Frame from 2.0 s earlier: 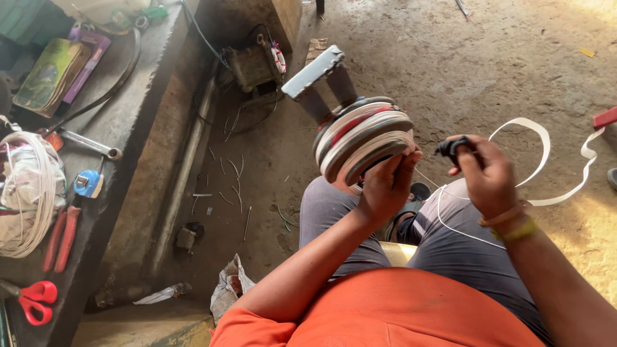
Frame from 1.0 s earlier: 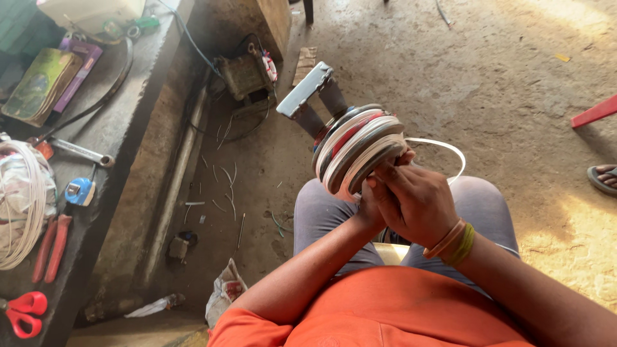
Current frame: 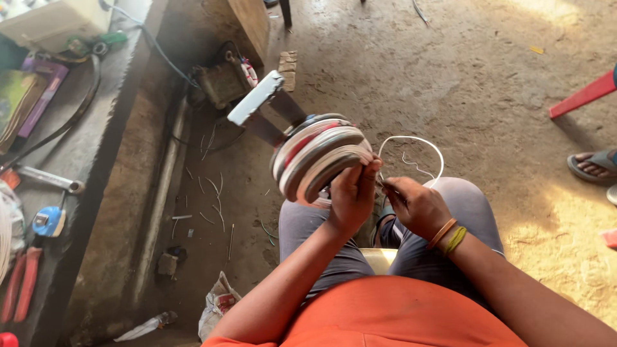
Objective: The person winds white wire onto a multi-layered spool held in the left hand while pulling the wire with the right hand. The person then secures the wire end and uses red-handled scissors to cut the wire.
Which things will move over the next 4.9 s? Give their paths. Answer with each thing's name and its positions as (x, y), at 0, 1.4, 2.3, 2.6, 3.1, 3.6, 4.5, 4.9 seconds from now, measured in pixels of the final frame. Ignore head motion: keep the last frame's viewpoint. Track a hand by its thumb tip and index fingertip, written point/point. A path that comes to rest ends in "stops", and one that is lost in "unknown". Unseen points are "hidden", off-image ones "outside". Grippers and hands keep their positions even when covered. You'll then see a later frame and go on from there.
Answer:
multi-layered coil spool with metal bracket: (321, 158) (333, 151) (331, 151) (327, 145) (326, 145) (328, 140) (342, 132) (347, 134)
thin white wire: (395, 173) (419, 210) (432, 214) (428, 211) (442, 219) (409, 205) (409, 147) (401, 162)
left hand: (374, 167)/(376, 163) (383, 164)/(384, 162) (383, 163)/(382, 162) (381, 159)/(383, 156) (379, 160)/(381, 158) (382, 160)/(382, 159) (393, 152)/(380, 163) (398, 156)/(386, 167)
right hand: (385, 190)/(385, 180) (454, 272)/(449, 254) (473, 247)/(474, 233) (456, 230)/(461, 211) (496, 250)/(506, 244) (423, 219)/(429, 207) (422, 139)/(419, 137) (400, 136)/(392, 136)

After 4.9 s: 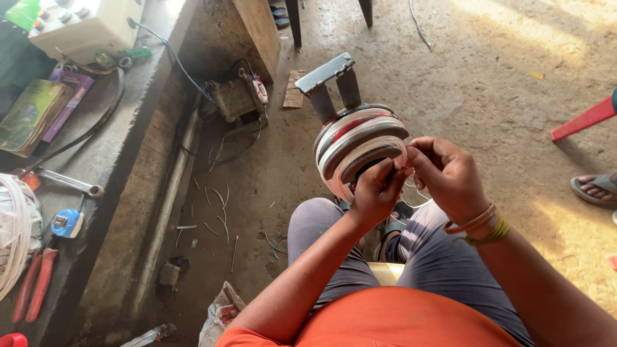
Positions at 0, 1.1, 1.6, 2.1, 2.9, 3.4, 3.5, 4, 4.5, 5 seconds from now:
multi-layered coil spool with metal bracket: (361, 149) (358, 154) (343, 160) (323, 215) (320, 215) (320, 215) (321, 215) (319, 210) (326, 213) (321, 209)
thin white wire: (413, 178) (406, 190) (396, 149) (372, 240) (375, 199) (372, 196) (373, 196) (365, 184) (365, 185) (416, 194)
left hand: (409, 173)/(397, 183) (400, 173)/(398, 171) (389, 198)/(389, 189) (359, 188)/(345, 176) (352, 200)/(368, 187) (353, 198)/(363, 186) (351, 196)/(366, 186) (360, 175)/(370, 168) (361, 167)/(366, 161) (350, 165)/(356, 159)
right hand: (413, 154)/(405, 153) (395, 167)/(389, 154) (378, 163)/(373, 152) (360, 196)/(360, 190) (361, 196)/(364, 191) (361, 196)/(363, 193) (360, 195)/(362, 192) (352, 200)/(362, 190) (355, 195)/(362, 182) (350, 195)/(356, 177)

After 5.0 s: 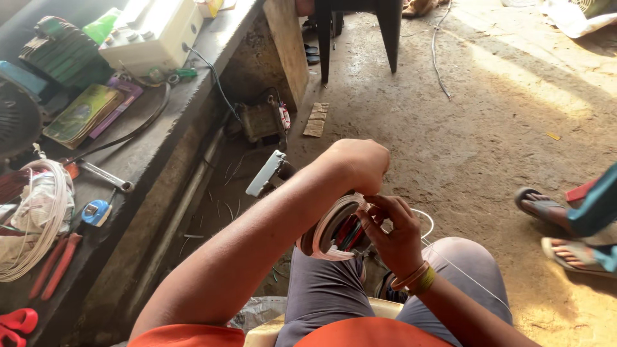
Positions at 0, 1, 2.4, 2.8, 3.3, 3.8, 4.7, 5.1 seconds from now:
multi-layered coil spool with metal bracket: (333, 224) (337, 222) (345, 228) stops
thin white wire: (424, 222) (383, 214) (385, 220) (384, 212) (394, 206) (398, 212) (386, 217) (390, 221)
left hand: (365, 187)/(370, 182) (384, 196)/(376, 189) (411, 177)/(416, 177) (420, 161)/(430, 164) (399, 161)/(410, 154) (377, 213)/(385, 206) (375, 211)/(381, 203) (384, 219)/(382, 200)
right hand: (362, 215)/(369, 198) (361, 217)/(359, 208) (389, 223)/(384, 222) (391, 207)/(385, 215) (396, 214)/(388, 215) (396, 216)/(390, 215) (393, 216)/(386, 213) (400, 213)/(394, 218)

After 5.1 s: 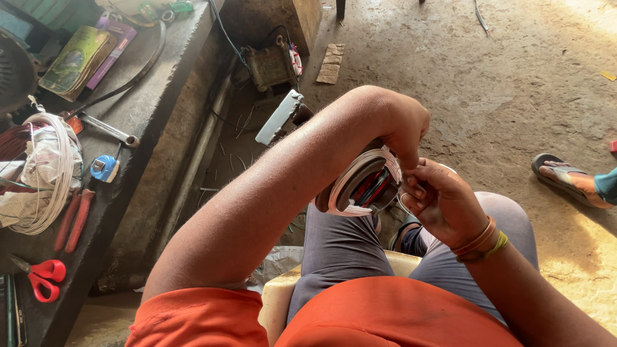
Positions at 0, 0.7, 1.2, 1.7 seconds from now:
thin white wire: (405, 173) (403, 162) (408, 158) (407, 144)
left hand: (398, 172)/(397, 152) (401, 150)/(408, 140) (415, 142)/(413, 136) (424, 111)/(426, 97)
right hand: (417, 165)/(409, 170) (420, 160)/(418, 168) (422, 159)/(413, 158) (408, 156)/(401, 155)

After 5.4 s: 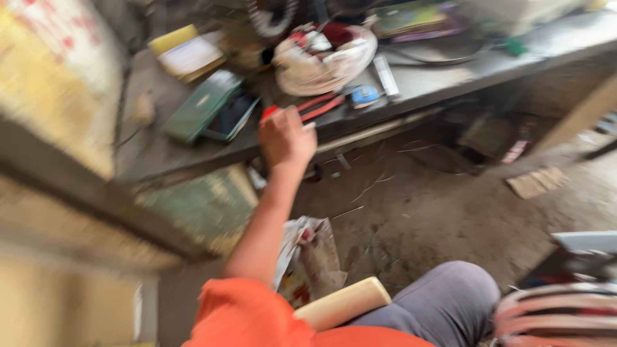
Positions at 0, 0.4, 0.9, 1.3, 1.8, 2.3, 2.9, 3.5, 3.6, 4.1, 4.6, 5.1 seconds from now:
red-handled scissors: (270, 114) (302, 127) (307, 98) outside outside outside outside outside outside outside outside outside
multi-layered coil spool with metal bracket: hidden (578, 341) (563, 337) outside outside outside stops
left hand: (307, 125)/(295, 117) (293, 133)/(279, 133) (291, 103)/(278, 108) (614, 295)/outside outside outside outside outside outside outside outside outside

